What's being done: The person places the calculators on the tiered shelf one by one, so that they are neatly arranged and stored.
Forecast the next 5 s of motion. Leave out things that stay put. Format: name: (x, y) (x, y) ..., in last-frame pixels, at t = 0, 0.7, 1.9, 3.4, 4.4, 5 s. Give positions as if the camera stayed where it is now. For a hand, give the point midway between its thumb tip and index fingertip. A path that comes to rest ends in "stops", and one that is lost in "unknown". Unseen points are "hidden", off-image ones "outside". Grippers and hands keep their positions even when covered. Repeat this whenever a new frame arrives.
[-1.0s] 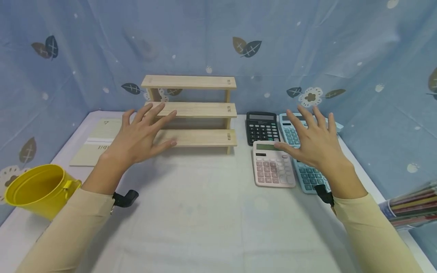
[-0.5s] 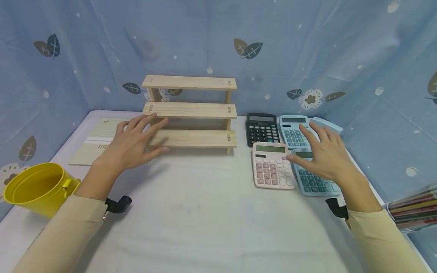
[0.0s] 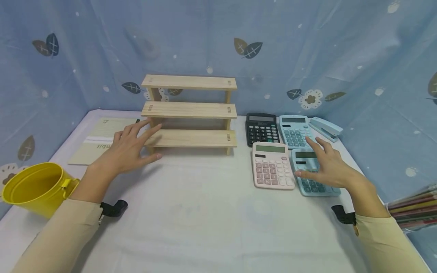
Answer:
light blue calculator: (313, 172) (312, 171) (315, 157) (271, 120) (241, 105) (220, 89)
left hand: (160, 140) (158, 140) (152, 134) stops
right hand: (304, 155) (306, 165) (316, 148) (272, 110) (241, 96) (219, 80)

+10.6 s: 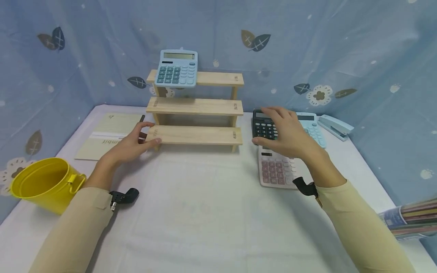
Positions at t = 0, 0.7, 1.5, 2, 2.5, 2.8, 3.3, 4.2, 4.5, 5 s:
pink calculator: (277, 165) (277, 165) (277, 165) (279, 163) (275, 161) (276, 157) (277, 148) (268, 120) (257, 107) (245, 87)
right hand: (259, 125) (275, 140) (276, 151) (273, 155) (275, 156) (279, 150) (281, 140) (275, 110) (264, 99) (250, 79)

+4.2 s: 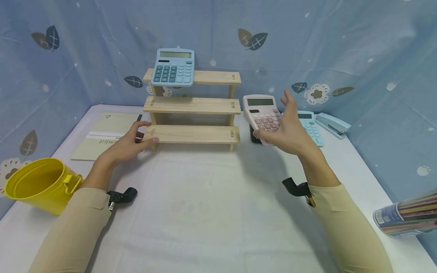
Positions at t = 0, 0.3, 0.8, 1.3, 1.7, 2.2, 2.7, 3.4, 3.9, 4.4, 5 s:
pink calculator: (264, 118) (254, 106) (244, 86) (236, 80) (223, 77) (218, 72) (214, 70) stops
right hand: (272, 108) (261, 98) (248, 78) (238, 73) (220, 75) (212, 73) (216, 68) (213, 68) (219, 67) (230, 74) (250, 87)

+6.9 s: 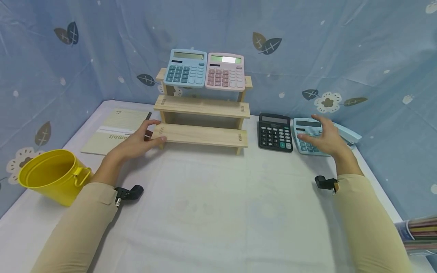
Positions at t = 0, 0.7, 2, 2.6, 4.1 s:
light blue calculator: (311, 136) (311, 136) (310, 130) (296, 126) (224, 116)
right hand: (309, 124) (309, 133) (316, 125) (302, 123) (230, 116)

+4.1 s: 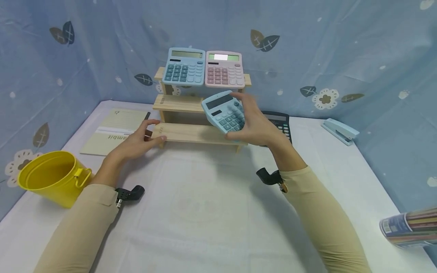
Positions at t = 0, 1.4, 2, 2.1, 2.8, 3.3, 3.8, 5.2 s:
light blue calculator: (226, 114) (192, 103) (186, 102) (185, 102) (179, 99) stops
right hand: (230, 114) (191, 107) (189, 108) (188, 106) (183, 104) (184, 106) (219, 101) (273, 116)

